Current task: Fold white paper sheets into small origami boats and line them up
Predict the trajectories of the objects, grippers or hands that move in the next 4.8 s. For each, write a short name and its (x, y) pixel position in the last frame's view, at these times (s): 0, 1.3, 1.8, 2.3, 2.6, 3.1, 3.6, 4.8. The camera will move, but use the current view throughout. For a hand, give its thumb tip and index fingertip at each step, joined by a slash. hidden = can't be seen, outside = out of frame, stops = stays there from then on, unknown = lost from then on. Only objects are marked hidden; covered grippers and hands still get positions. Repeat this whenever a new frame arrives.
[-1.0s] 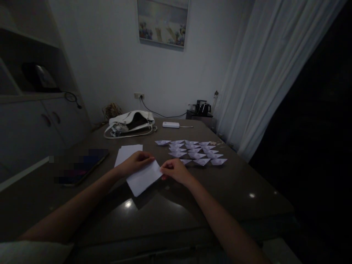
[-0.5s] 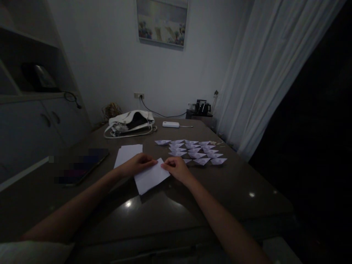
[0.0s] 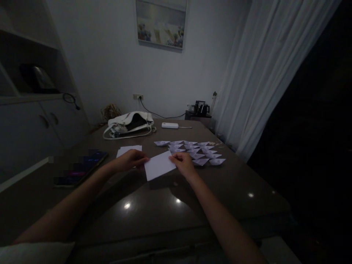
white folded paper sheet: (160, 166) (154, 169) (160, 171) (156, 169) (151, 170) (151, 174) stops
left hand: (151, 161)/(146, 166) (157, 160)/(157, 162) (163, 165)/(162, 162) (157, 164)/(156, 158) (152, 165)/(153, 161) (153, 168)/(153, 165) (153, 167)/(153, 163) (151, 162)/(150, 167)
right hand: (169, 158)/(170, 162) (161, 164)/(162, 167) (162, 161)/(165, 162) (156, 160)/(158, 159) (153, 161)/(157, 163) (155, 163)/(160, 166) (156, 163)/(159, 164) (156, 164)/(155, 166)

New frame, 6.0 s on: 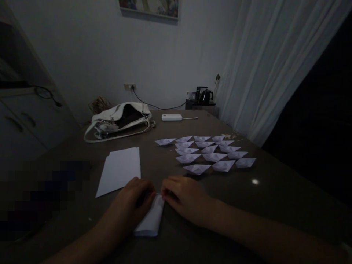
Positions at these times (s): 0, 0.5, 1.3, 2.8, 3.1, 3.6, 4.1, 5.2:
white folded paper sheet: (151, 217) (149, 219) (153, 218) (149, 220) (148, 227) (161, 214) stops
left hand: (153, 193)/(154, 198) (153, 195)/(153, 199) (153, 195)/(153, 199) (153, 194)/(154, 198) (153, 198)/(156, 204) (158, 206)/(160, 210) stops
right hand: (165, 195)/(165, 198) (160, 211)/(161, 212) (167, 197)/(168, 196) (155, 240)/(160, 231) (161, 212)/(158, 213) (170, 199)/(166, 200) (167, 198)/(168, 198) (169, 198)/(171, 196)

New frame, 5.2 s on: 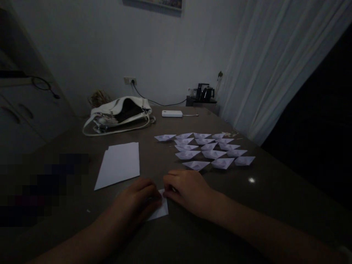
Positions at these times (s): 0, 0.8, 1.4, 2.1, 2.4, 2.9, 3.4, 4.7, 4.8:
left hand: (157, 199)/(159, 202) (155, 201)/(158, 202) (156, 200)/(159, 201) (154, 201)/(159, 201) (153, 200)/(157, 204) (157, 199)/(159, 201) (156, 200)/(159, 201) (159, 205)/(164, 197) (162, 216)/(166, 194)
right hand: (167, 193)/(169, 191) (162, 214)/(165, 208) (169, 215)/(168, 210) (165, 213)/(162, 207) (154, 221)/(159, 209) (170, 188)/(168, 188) (171, 182)/(169, 183) (170, 176)/(165, 178) (170, 177)/(165, 179)

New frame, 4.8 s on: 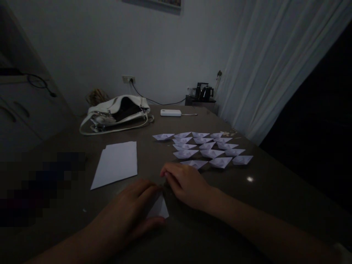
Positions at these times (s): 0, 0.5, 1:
white folded paper sheet: (158, 208) (153, 191) (153, 189)
left hand: (159, 215)/(164, 193) (147, 202)/(161, 192) (154, 201)/(163, 194)
right hand: (168, 176)/(162, 178) (161, 178)/(159, 183) (166, 186)/(155, 188)

